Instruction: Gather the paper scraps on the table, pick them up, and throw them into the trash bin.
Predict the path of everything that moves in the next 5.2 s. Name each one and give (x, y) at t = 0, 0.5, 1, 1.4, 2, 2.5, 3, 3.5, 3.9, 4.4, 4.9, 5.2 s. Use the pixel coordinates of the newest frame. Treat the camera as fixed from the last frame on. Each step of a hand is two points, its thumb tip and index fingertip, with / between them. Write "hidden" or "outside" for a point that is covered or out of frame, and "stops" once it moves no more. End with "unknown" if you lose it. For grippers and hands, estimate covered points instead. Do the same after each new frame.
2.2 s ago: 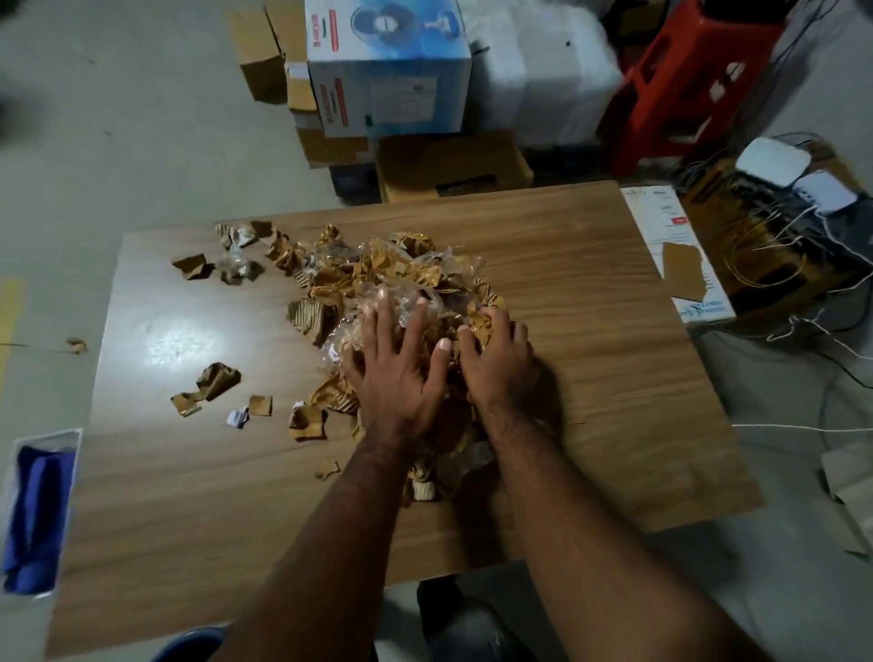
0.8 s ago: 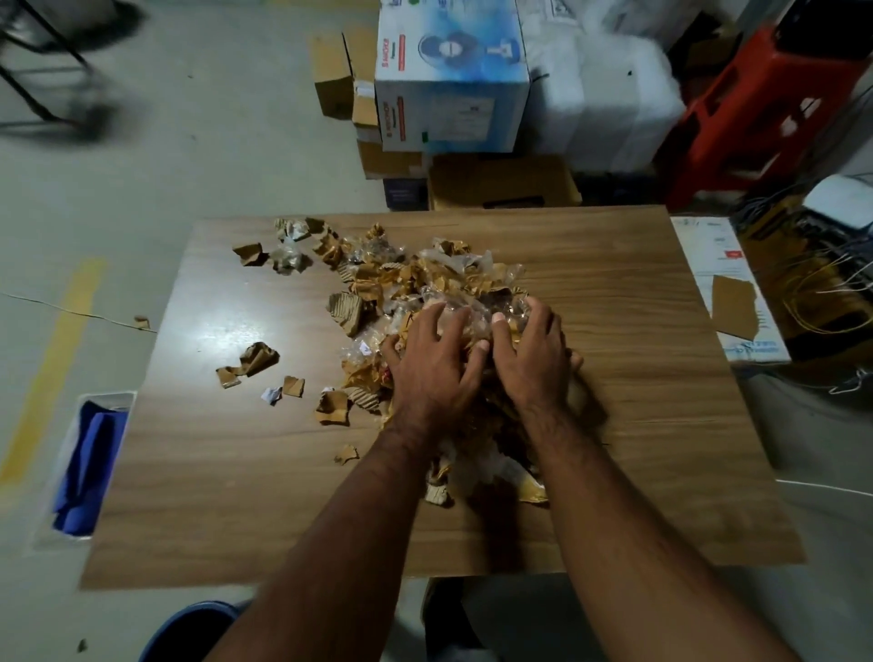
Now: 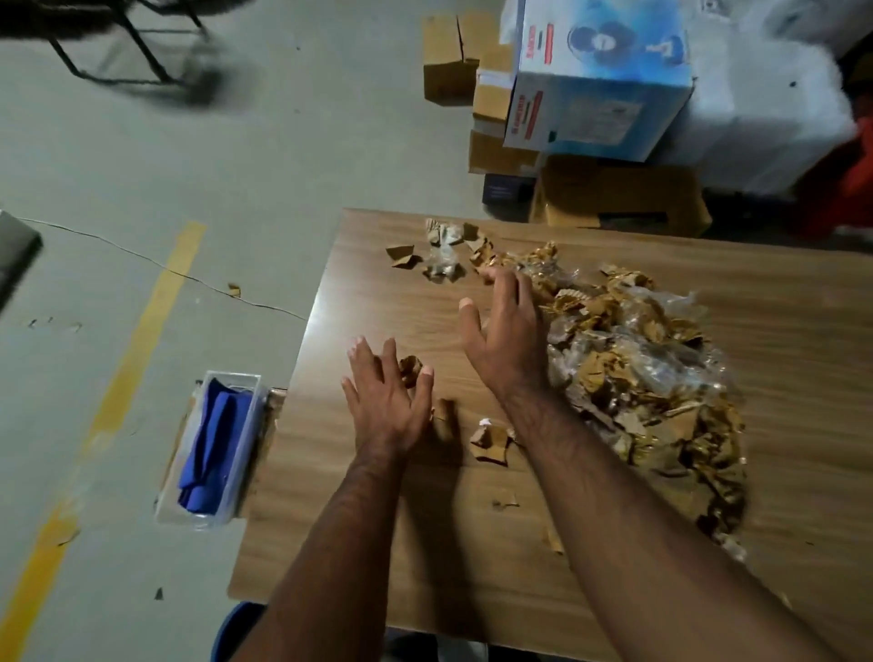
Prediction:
pile of cardboard and plastic scraps: (634, 375) (634, 375) (634, 375) (635, 383) (638, 389) (638, 389) (608, 390) (602, 395) (609, 392) (629, 406) (621, 422) (640, 439)
left hand: (428, 369)/(389, 338) (448, 273)/(437, 249) (454, 241)/(460, 233) (491, 260)/(496, 248) (481, 235)/(507, 263) (589, 239)/(599, 245) (686, 351)/(647, 307) (653, 395)/(622, 349) (654, 386)/(618, 337) (665, 512)/(605, 428) (661, 557)/(606, 467) (658, 565)/(609, 468)
right hand: (468, 299)/(486, 274) (455, 239)/(478, 221) (456, 250)/(467, 232) (499, 248)/(529, 234) (490, 235)/(492, 252) (624, 222)/(590, 243) (759, 319)/(763, 312) (653, 392)/(673, 354) (665, 382)/(714, 347) (727, 527)/(805, 475) (648, 537)/(713, 498) (663, 539)/(748, 493)

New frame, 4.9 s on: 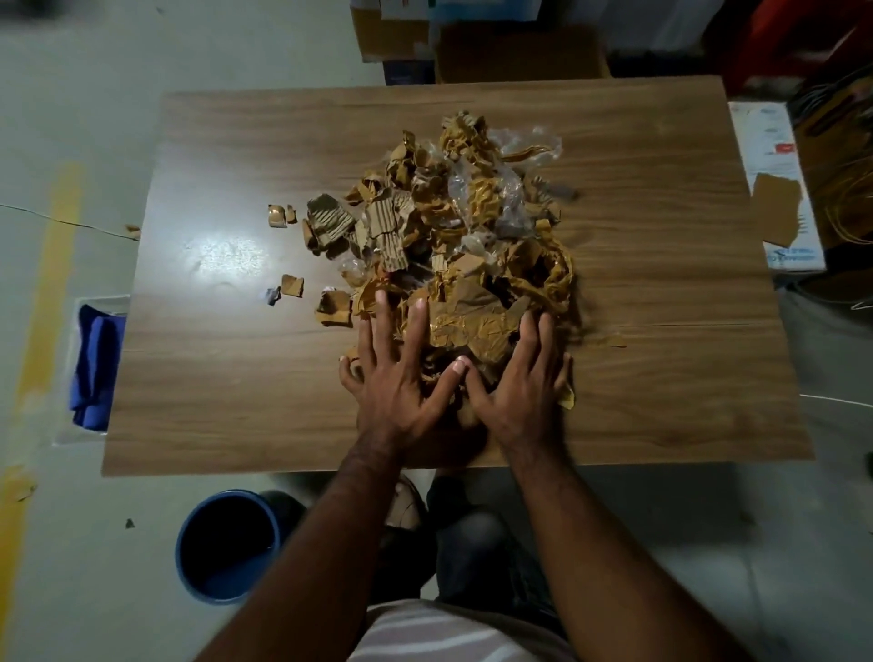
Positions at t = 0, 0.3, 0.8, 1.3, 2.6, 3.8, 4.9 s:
pile of cardboard and plastic scraps: (450, 266) (445, 270) (428, 298) (455, 242) (450, 216) (441, 212) (425, 221)
small handful of paper scraps: hidden hidden hidden hidden (453, 188) (473, 162) (493, 144)
left hand: (460, 365)/(418, 301) (437, 363)/(404, 294) (420, 325)/(399, 243) (456, 202)/(434, 148) (416, 151)/(429, 180) (440, 122)/(440, 141) (435, 108)/(428, 124)
right hand: (463, 357)/(529, 318) (468, 353)/(542, 302) (472, 320)/(561, 238) (476, 211)/(511, 148) (464, 164)/(466, 181) (460, 151)/(468, 138) (485, 103)/(498, 92)

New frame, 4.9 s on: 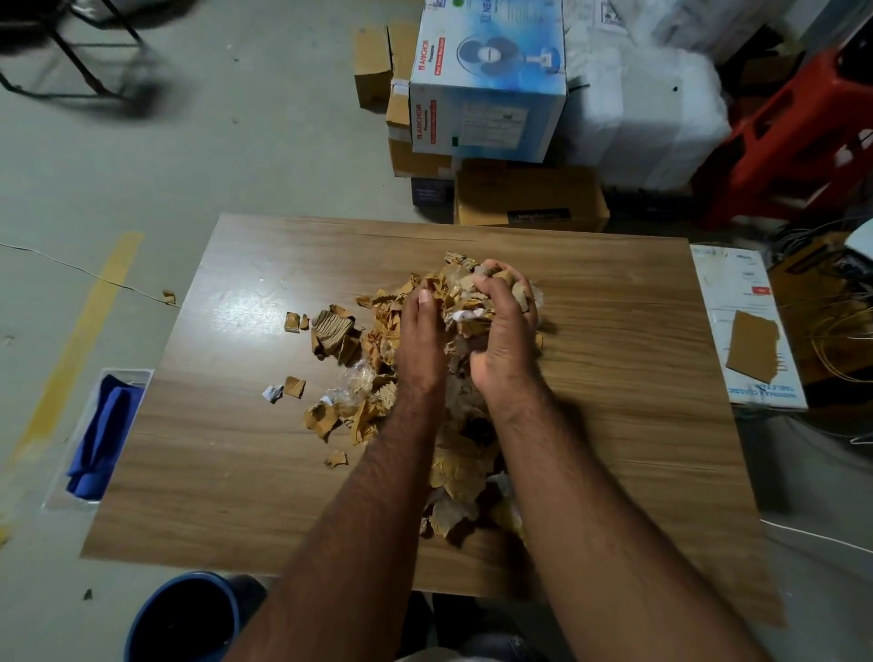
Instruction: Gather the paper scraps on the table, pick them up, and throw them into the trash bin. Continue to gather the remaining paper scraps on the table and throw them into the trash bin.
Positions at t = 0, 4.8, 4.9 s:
left hand: (422, 283)/(422, 281) (412, 518)/(424, 482) (436, 521)/(422, 466)
right hand: (464, 281)/(478, 267) (545, 514)/(525, 463) (558, 496)/(549, 470)

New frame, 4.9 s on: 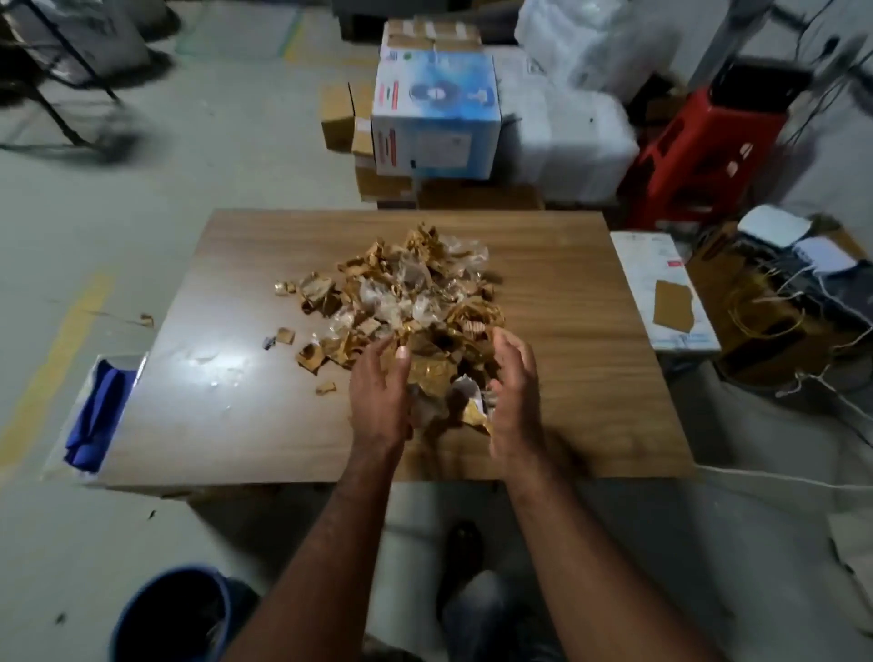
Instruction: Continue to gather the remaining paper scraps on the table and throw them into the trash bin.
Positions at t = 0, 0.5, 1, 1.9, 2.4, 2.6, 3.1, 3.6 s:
pile of cardboard and plastic scraps: (409, 314) (417, 315) (408, 309) (398, 305) (395, 304) (395, 300) (366, 305) (366, 305)
large handful of brown cardboard scraps: (436, 362) (436, 355) (453, 334) (438, 322) (439, 315) (445, 312) (438, 298) (433, 304)
left hand: (408, 345)/(397, 336) (421, 342)/(367, 346) (426, 316)/(393, 310) (425, 305)/(424, 306) (424, 298)/(415, 300) (426, 296)/(410, 300) (405, 271)/(422, 269) (395, 280)/(407, 285)
right hand: (498, 339)/(492, 332) (459, 356)/(486, 348) (465, 286)/(501, 275) (437, 312)/(449, 324) (453, 291)/(448, 305) (474, 286)/(462, 294) (416, 292)/(435, 290) (423, 281)/(444, 275)

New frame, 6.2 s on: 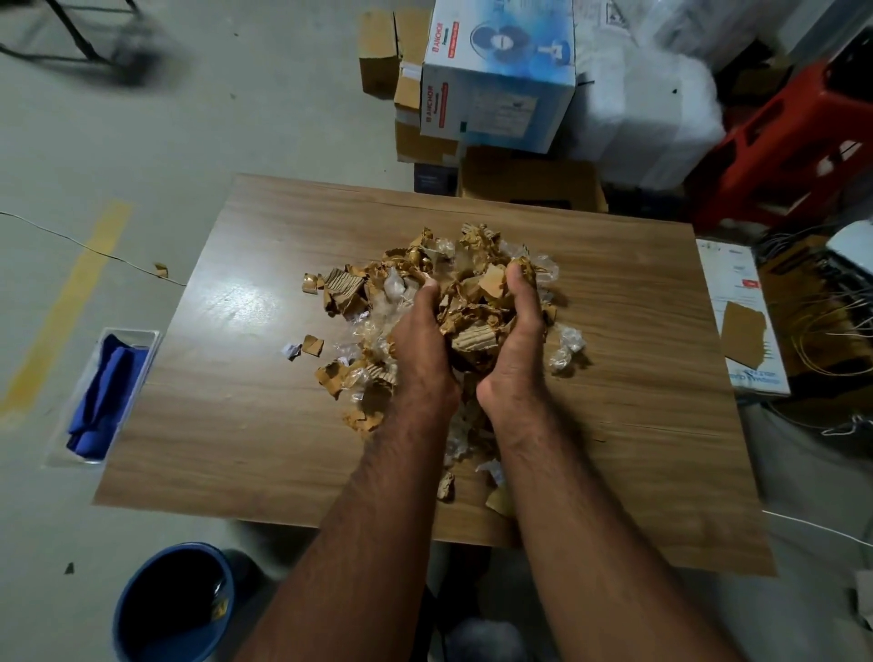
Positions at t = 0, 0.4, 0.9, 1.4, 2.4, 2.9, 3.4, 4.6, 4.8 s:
large handful of brown cardboard scraps: (472, 314) (474, 318) (484, 332) (478, 329) (416, 320) outside outside (160, 635) (154, 643)
left hand: (441, 277)/(464, 287) (450, 278)/(448, 293) (434, 290)/(458, 307) (448, 286)/(473, 300) (380, 265)/(426, 266) outside/(66, 347) outside outside/(155, 646) outside/(147, 653)
right hand: (495, 260)/(474, 264) (482, 268)/(473, 278) (519, 279)/(500, 292) (507, 277)/(498, 289) (460, 260)/(435, 271) (59, 354)/(109, 329) outside (141, 636)/(158, 596) (132, 638)/(154, 614)

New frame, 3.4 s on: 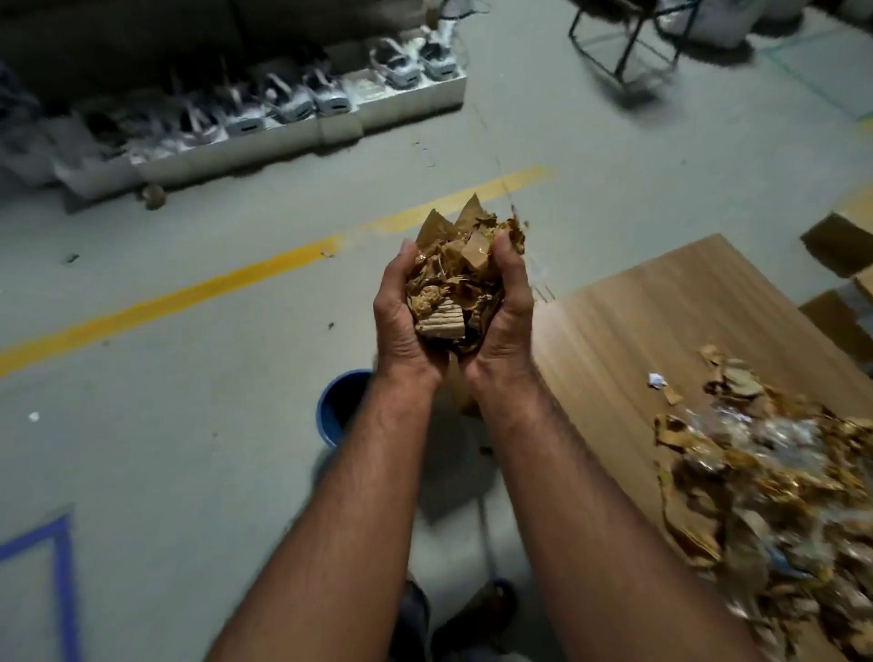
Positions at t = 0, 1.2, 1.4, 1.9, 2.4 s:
large handful of brown cardboard scraps: (457, 280) (348, 416) (346, 416) (355, 425) (382, 450)
left hand: (419, 243)/(462, 236) (325, 412)/(335, 415) (320, 408)/(332, 414) (326, 369)/(352, 369) (619, 348)/(652, 377)
right hand: (479, 223)/(437, 227) (344, 404)/(361, 394) (344, 400)/(354, 401) (378, 367)/(374, 368) (705, 401)/(678, 387)

